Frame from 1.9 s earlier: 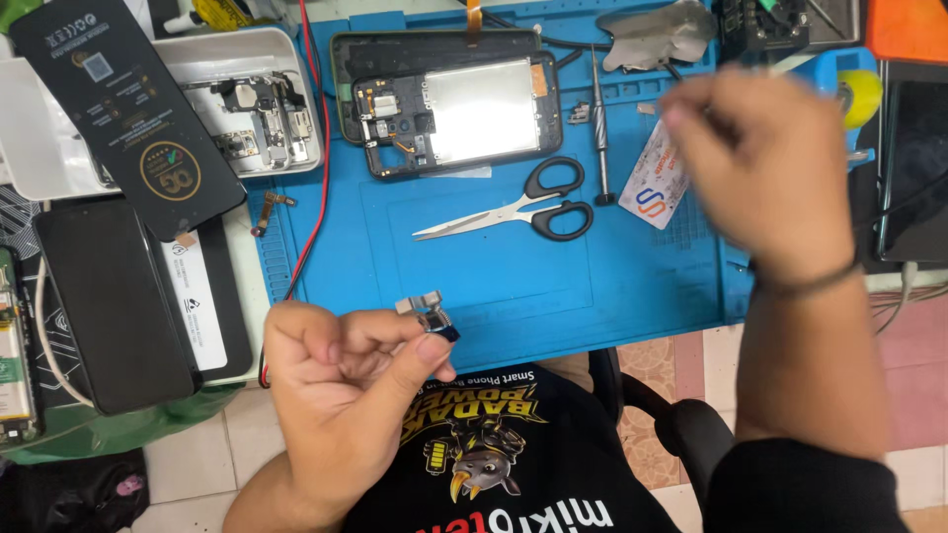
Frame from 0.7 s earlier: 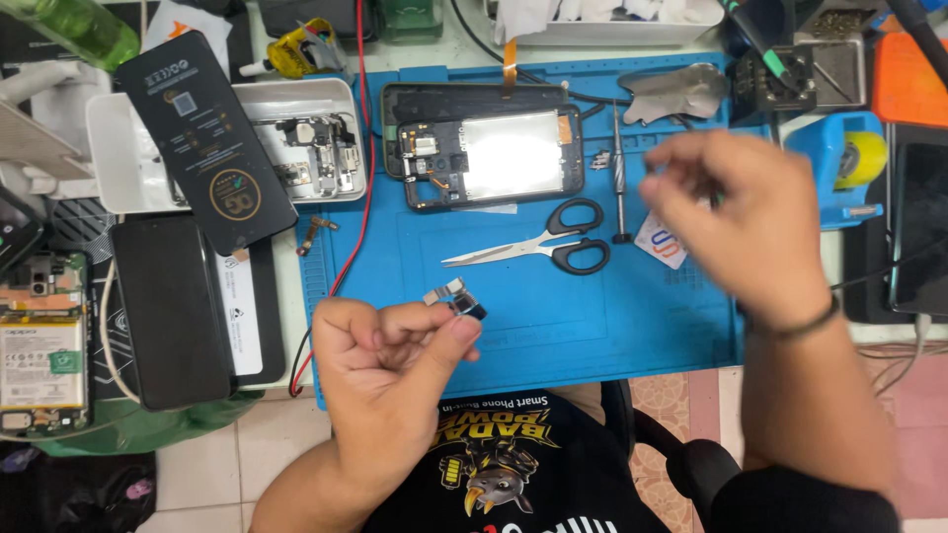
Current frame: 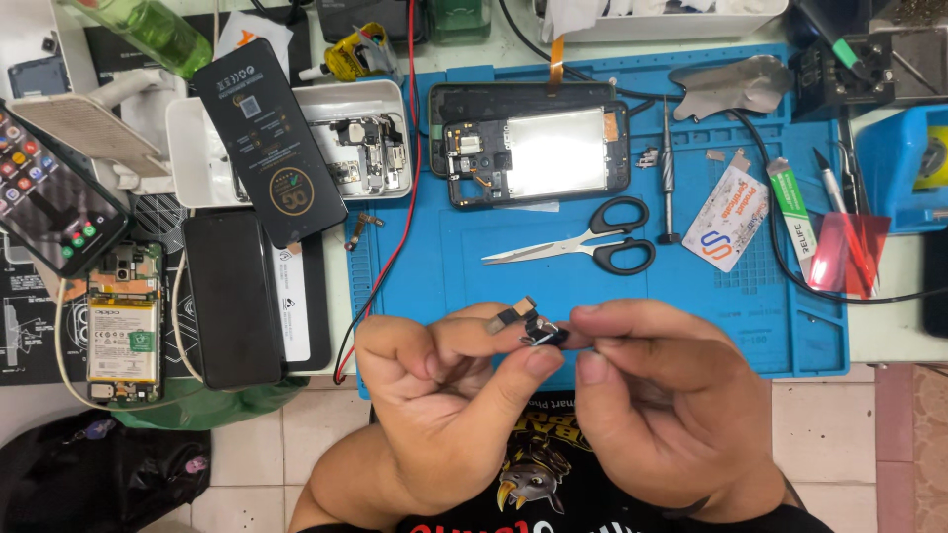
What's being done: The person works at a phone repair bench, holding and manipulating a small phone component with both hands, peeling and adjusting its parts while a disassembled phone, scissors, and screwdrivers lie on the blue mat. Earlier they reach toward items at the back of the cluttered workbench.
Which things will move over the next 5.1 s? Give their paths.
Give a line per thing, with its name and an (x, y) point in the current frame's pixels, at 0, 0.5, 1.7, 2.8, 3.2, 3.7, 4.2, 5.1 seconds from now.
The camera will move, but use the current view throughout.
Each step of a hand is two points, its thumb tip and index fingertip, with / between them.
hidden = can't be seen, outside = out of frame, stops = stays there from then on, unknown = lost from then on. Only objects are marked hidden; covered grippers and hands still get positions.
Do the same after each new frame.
small phone camera module with flex connectors: (538, 329) (531, 340) (541, 394) (541, 395) (534, 386) (531, 395) stops
small metal scalpel blade: (579, 349) (571, 356) (576, 401) (576, 401) (569, 392) (568, 401) stops
left hand: (535, 371)/(437, 350) (530, 380)/(432, 360) (546, 416)/(430, 405) (542, 422)/(432, 404) (536, 418)/(430, 397) (533, 423)/(426, 402) stops
right hand: (586, 365)/(618, 335) (570, 372)/(609, 350) (581, 405)/(598, 394) (581, 414)/(596, 398) (577, 412)/(597, 391) (568, 417)/(588, 397) (576, 433)/(591, 399) (578, 427)/(585, 392)

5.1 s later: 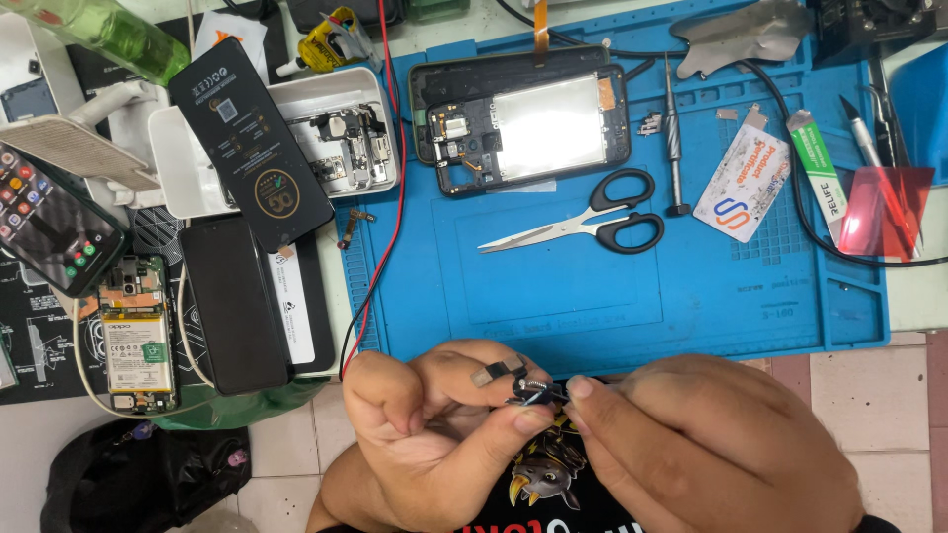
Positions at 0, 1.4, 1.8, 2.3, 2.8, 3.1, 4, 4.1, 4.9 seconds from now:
small phone camera module with flex connectors: (532, 389) (535, 398) (533, 402) (534, 403) (531, 395) (522, 388) (523, 348) (526, 344) (556, 365)
small metal scalpel blade: (564, 401) (569, 405) (567, 408) (570, 410) (573, 409) (576, 370) (582, 292) (591, 282) (591, 282)
left hand: (528, 416)/(424, 398) (524, 420)/(425, 392) (524, 419)/(421, 386) (527, 422)/(424, 385) (526, 421)/(424, 382) (522, 417)/(419, 382) (511, 382)/(430, 358) (513, 380)/(432, 357) (554, 403)/(456, 367)
right hand: (578, 422)/(580, 387) (588, 427)/(596, 395) (585, 429)/(593, 401) (585, 429)/(593, 400) (591, 423)/(603, 385) (574, 440)/(557, 394) (590, 298)/(591, 285) (595, 295)/(595, 275) (598, 380)/(608, 326)

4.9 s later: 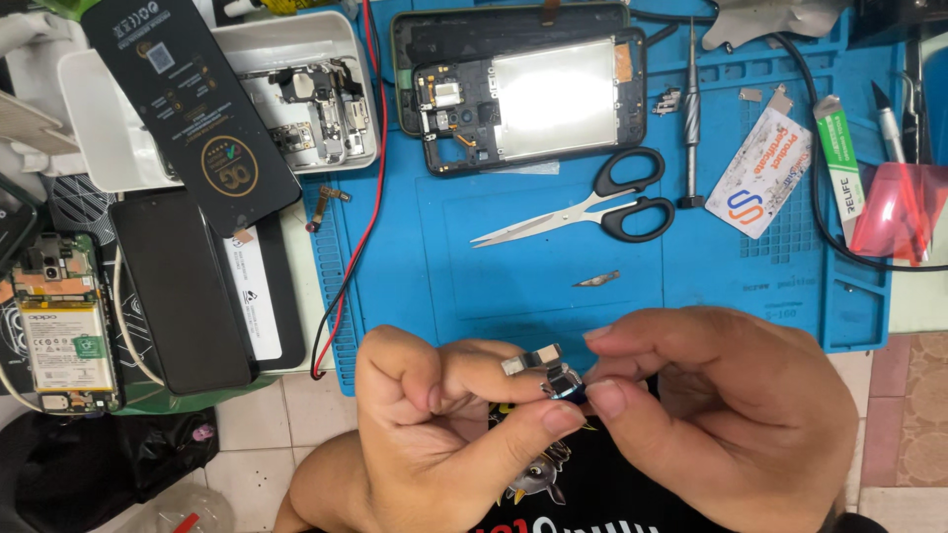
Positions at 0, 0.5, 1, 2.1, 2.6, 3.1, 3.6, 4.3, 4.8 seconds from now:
small phone camera module with flex connectors: (560, 379) (572, 382) (574, 389) (578, 375) (490, 332) (504, 357) (504, 343) (505, 353) (507, 373)
small metal scalpel blade: (597, 280) (597, 280) (597, 280) (597, 280) (597, 280) (589, 291) (588, 287) (585, 353) (557, 383)
left hand: (556, 421)/(446, 380) (561, 421)/(454, 385) (553, 419)/(452, 380) (560, 416)/(469, 394) (482, 367)/(400, 342) (486, 388)/(403, 353) (491, 376)/(406, 353) (501, 388)/(402, 368) (504, 405)/(398, 380)
right hand: (604, 395)/(619, 337) (612, 401)/(623, 347) (623, 417)/(631, 358) (612, 402)/(622, 338) (642, 292)/(641, 273) (606, 295)/(610, 281) (602, 299)/(604, 283) (594, 354)/(609, 331) (561, 390)/(584, 366)

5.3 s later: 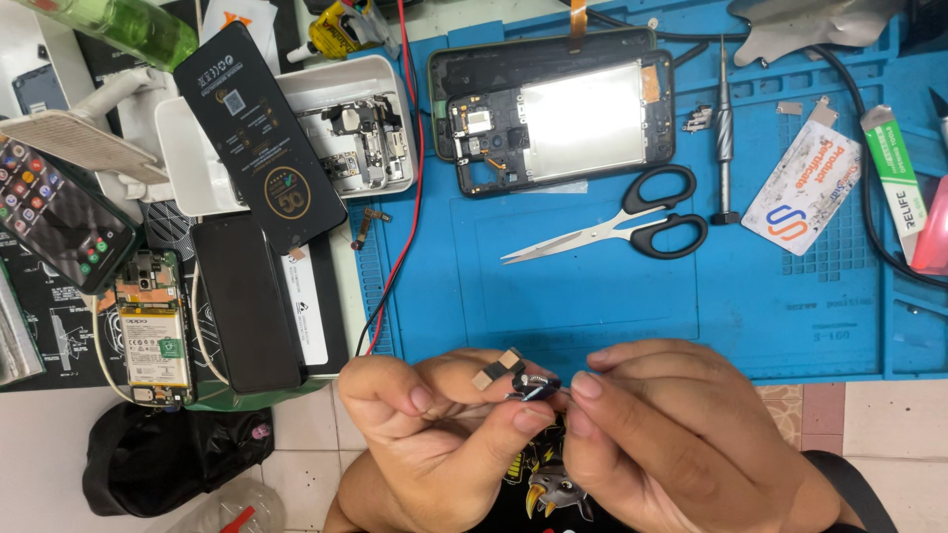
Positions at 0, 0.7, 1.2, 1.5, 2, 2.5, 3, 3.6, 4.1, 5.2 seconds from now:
small phone camera module with flex connectors: (529, 383) (520, 359) (529, 372) (531, 377) (530, 376) (536, 387) (541, 397) (546, 401) (547, 394) (541, 358)
small metal scalpel blade: (564, 391) hidden hidden hidden hidden (569, 394) (572, 398) (577, 405) (579, 402) (588, 327)
left hand: (524, 418)/(425, 387) (520, 397)/(420, 373) (527, 410)/(427, 381) (531, 411)/(428, 387) (533, 409)/(430, 387) (533, 417)/(432, 397) (535, 418)/(437, 399) (538, 427)/(444, 402) (540, 414)/(449, 392) (531, 388)/(460, 360)
right hand: (569, 402)/(586, 379) (573, 389)/(586, 373) (565, 384)/(576, 367) (564, 394)/(575, 371) (562, 397)/(566, 371) (583, 410)/(584, 378) (592, 413)/(600, 385) (600, 428)/(604, 393) (603, 429)/(606, 391) (606, 368)/(615, 336)

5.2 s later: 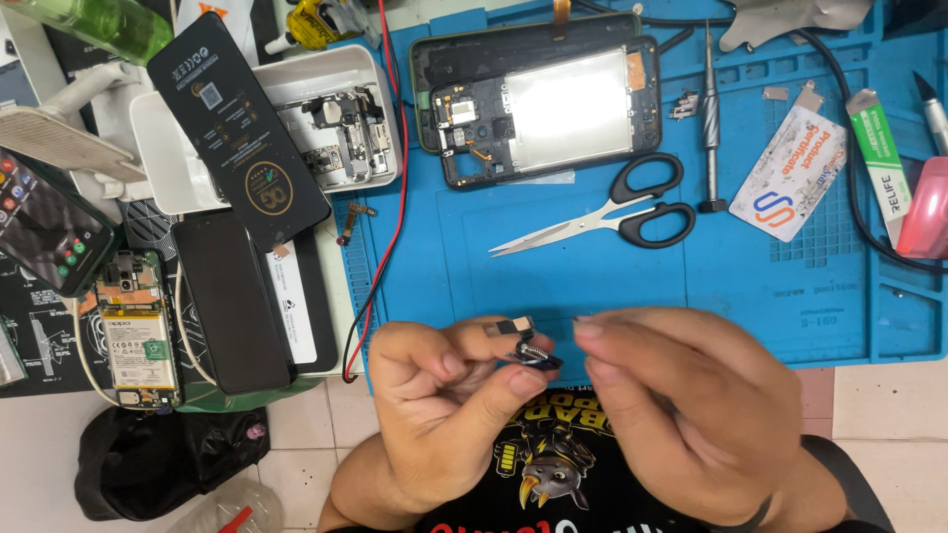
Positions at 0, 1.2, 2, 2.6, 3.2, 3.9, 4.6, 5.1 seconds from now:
small phone camera module with flex connectors: (530, 351) (554, 357) (554, 335) (523, 370) (534, 385) (533, 392) (537, 402) (544, 396)
small metal scalpel blade: (576, 318) hidden (586, 335) hidden hidden hidden hidden hidden
left hand: (521, 381)/(449, 355) (553, 375)/(553, 293) (534, 379)/(525, 333) (535, 408)/(500, 375) (546, 415)/(512, 384) (541, 415)/(487, 369) (541, 424)/(483, 376) (542, 415)/(445, 397)
right hand: (595, 359)/(603, 326) (596, 374)/(597, 332) (610, 346)/(617, 300) (568, 401)/(579, 376) (568, 412)/(578, 392) (566, 421)/(569, 399) (572, 428)/(575, 405) (576, 423)/(578, 400)

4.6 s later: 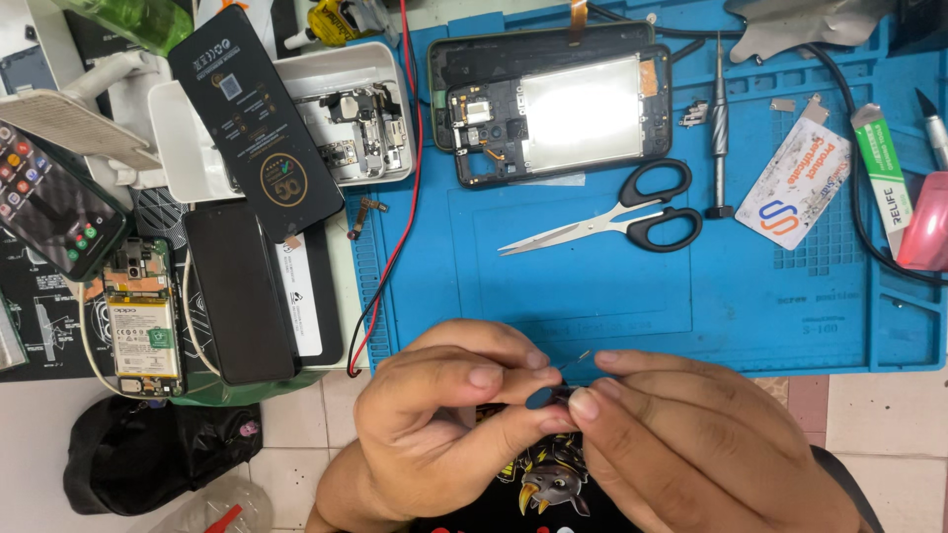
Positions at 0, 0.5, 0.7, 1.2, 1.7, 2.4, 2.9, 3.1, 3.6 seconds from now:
small phone camera module with flex connectors: (548, 395) (554, 390) (555, 389) (558, 393) (560, 384) (560, 383) (557, 370) (558, 361) (557, 360)
small metal scalpel blade: hidden hidden hidden hidden hidden (577, 383) (578, 369) (578, 364) (630, 318)
left hand: (550, 418)/(497, 367) (551, 410)/(457, 388) (552, 409)/(451, 391) (549, 411)/(458, 393) (553, 407)/(465, 393) (550, 404)/(456, 389) (549, 394)/(461, 377) (550, 387)/(464, 370) (543, 386)/(457, 361)
right hand: (580, 424)/(586, 399) (584, 419)/(589, 394) (587, 414)/(591, 391) (592, 414)/(601, 384) (593, 412)/(598, 382) (609, 417)/(600, 378) (602, 405)/(603, 370) (597, 396)/(602, 357) (653, 343)/(657, 320)

